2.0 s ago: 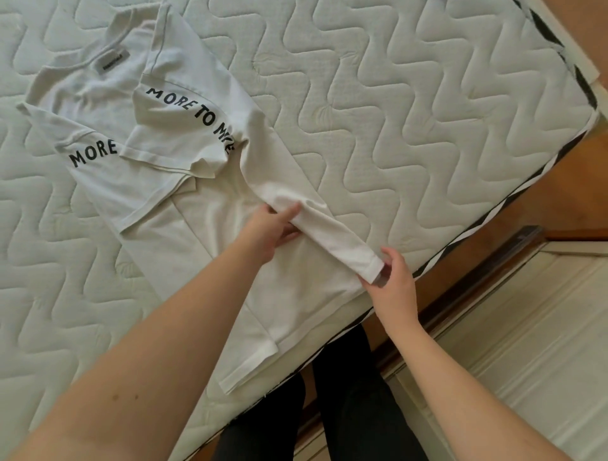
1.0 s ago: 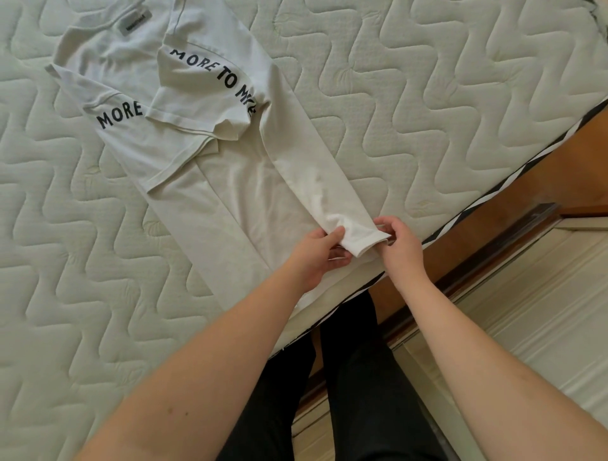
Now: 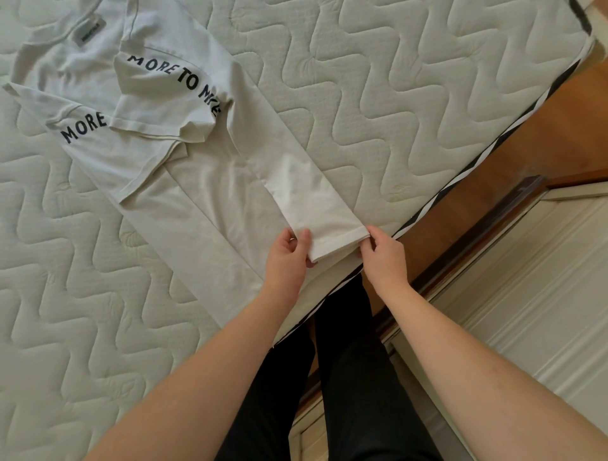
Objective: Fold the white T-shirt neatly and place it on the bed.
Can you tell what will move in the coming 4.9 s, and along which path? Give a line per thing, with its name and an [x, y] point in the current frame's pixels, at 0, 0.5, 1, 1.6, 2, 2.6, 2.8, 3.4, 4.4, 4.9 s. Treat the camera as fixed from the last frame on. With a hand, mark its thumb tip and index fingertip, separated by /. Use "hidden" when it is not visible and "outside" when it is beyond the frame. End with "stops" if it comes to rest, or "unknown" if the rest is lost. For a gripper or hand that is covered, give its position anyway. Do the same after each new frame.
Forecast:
white T-shirt with black lettering: [190, 157] [188, 160] [183, 162] [184, 135] [190, 155] [169, 153] [171, 149] [171, 138] [186, 143] [184, 144]
left hand: [305, 232]/[310, 235] [320, 241]/[311, 257] [257, 214]/[266, 217] [204, 148]/[213, 160] [143, 81]/[112, 82] [88, 67]/[86, 76] [121, 94]/[104, 97] [112, 49]/[102, 45] [163, 139]/[171, 117] [157, 143]/[158, 114]
right hand: [363, 235]/[352, 229] [375, 237]/[375, 241] [299, 243]/[309, 223] [296, 222]/[303, 203] [234, 144]/[215, 117] [162, 127]/[158, 116] [184, 145]/[173, 118] [235, 171]/[241, 161] [283, 207]/[281, 194] [285, 218]/[278, 211]

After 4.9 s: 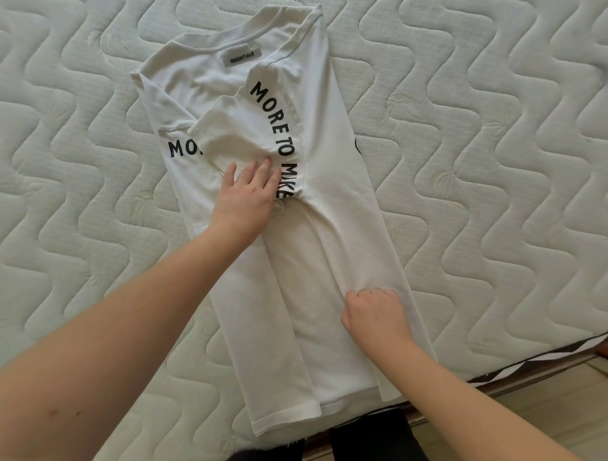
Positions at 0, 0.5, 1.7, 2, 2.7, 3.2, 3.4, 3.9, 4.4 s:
white T-shirt with black lettering: [290, 209] [277, 210] [289, 225] [285, 225] [277, 215] [276, 203] [278, 203] stops
left hand: [261, 194]/[274, 163] [346, 252]/[330, 252] [363, 360]/[351, 379] [301, 275]/[306, 289] [227, 126]/[211, 124] [248, 137]/[248, 111] [229, 133]/[222, 106] [274, 84]/[259, 76] [272, 80]/[261, 78]
right hand: [359, 323]/[359, 321] [383, 327]/[399, 309] [421, 350]/[442, 349] [372, 275]/[374, 265] [291, 115]/[300, 98] [300, 59]/[301, 51] [311, 42]/[305, 26] [321, 48]/[320, 33] [310, 31]/[328, 23]

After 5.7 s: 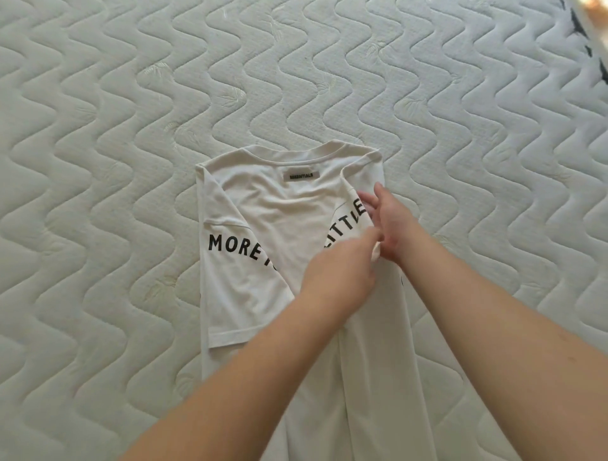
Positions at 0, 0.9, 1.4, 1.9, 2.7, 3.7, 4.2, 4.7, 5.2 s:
white T-shirt with black lettering: [347, 333] [348, 333] [331, 327] [320, 334] [341, 337] [312, 332] [312, 332] [311, 334] [302, 406]
left hand: [367, 263]/[379, 237] [337, 326]/[343, 317] [310, 313]/[326, 297] [303, 323]/[317, 300] [333, 336]/[326, 301] outside outside outside outside
right hand: [371, 185]/[347, 196] [368, 159]/[358, 171] [363, 175]/[363, 174] [366, 246]/[371, 246] [378, 289]/[387, 262] outside outside outside outside

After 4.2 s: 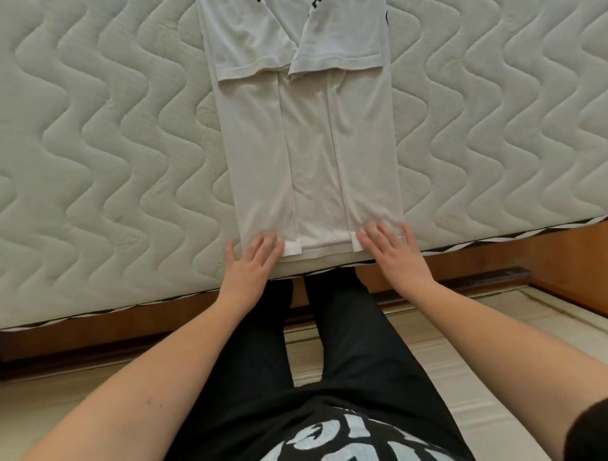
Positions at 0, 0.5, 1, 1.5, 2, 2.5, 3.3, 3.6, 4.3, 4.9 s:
white T-shirt with black lettering: [306, 90] [304, 87] [296, 124] [288, 153] [296, 117] [296, 99] [297, 92] outside outside outside
left hand: [256, 280]/[273, 241] [250, 257]/[261, 248] [237, 288]/[248, 276] [220, 247]/[232, 242] [205, 28]/[223, 28] outside outside outside [199, 23]/[219, 12] [222, 71]/[221, 81]
right hand: [391, 260]/[364, 227] [384, 235]/[373, 229] [365, 279]/[348, 265] [357, 244]/[350, 231] [373, 31]/[367, 27] outside outside outside [392, 19]/[378, 1] [380, 49]/[386, 64]

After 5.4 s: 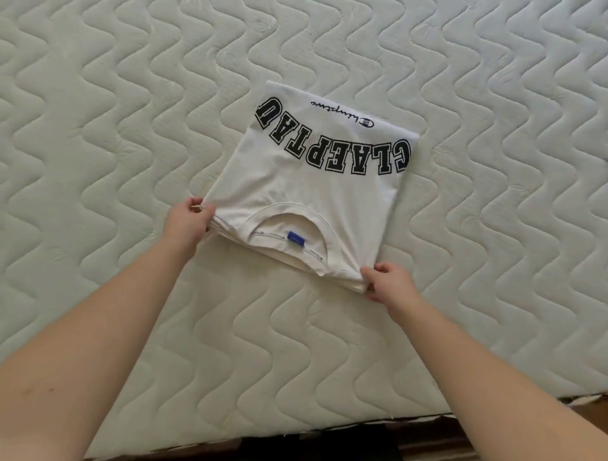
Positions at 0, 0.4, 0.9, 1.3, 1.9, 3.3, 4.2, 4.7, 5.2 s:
white T-shirt with black lettering: [313, 185] [277, 215] [266, 215] [259, 227] [269, 221] hidden hidden hidden hidden
left hand: [213, 205]/[207, 205] [176, 173]/[174, 167] [206, 284]/[208, 288] [255, 306]/[248, 305] [261, 312]/[251, 307] unknown
right hand: [360, 273]/[362, 275] [256, 315]/[260, 318] [265, 261]/[262, 264] [196, 196]/[191, 185] [192, 184]/[193, 169] unknown

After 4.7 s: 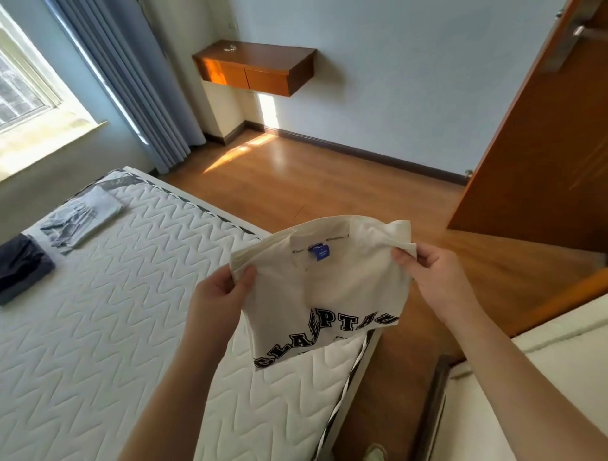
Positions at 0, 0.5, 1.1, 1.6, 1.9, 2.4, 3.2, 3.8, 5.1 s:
white T-shirt with black lettering: [323, 287] [359, 217] [402, 156] [415, 98] [395, 94] [320, 90] [221, 69] [167, 72] [73, 81]
left hand: [251, 269]/[258, 265] [306, 192]/[310, 190] [364, 130]/[363, 133] [385, 86]/[384, 87] [368, 77]/[364, 81] [290, 71]/[289, 78] [188, 53]/[189, 54] [132, 62]/[133, 61] [60, 86]/[61, 101]
right hand: [391, 247]/[385, 243] [420, 182]/[417, 176] [450, 128]/[445, 131] [450, 74]/[449, 71] [424, 61]/[421, 59] [338, 55]/[335, 53] [230, 35]/[227, 37] [169, 40]/[169, 41] [66, 82]/[66, 85]

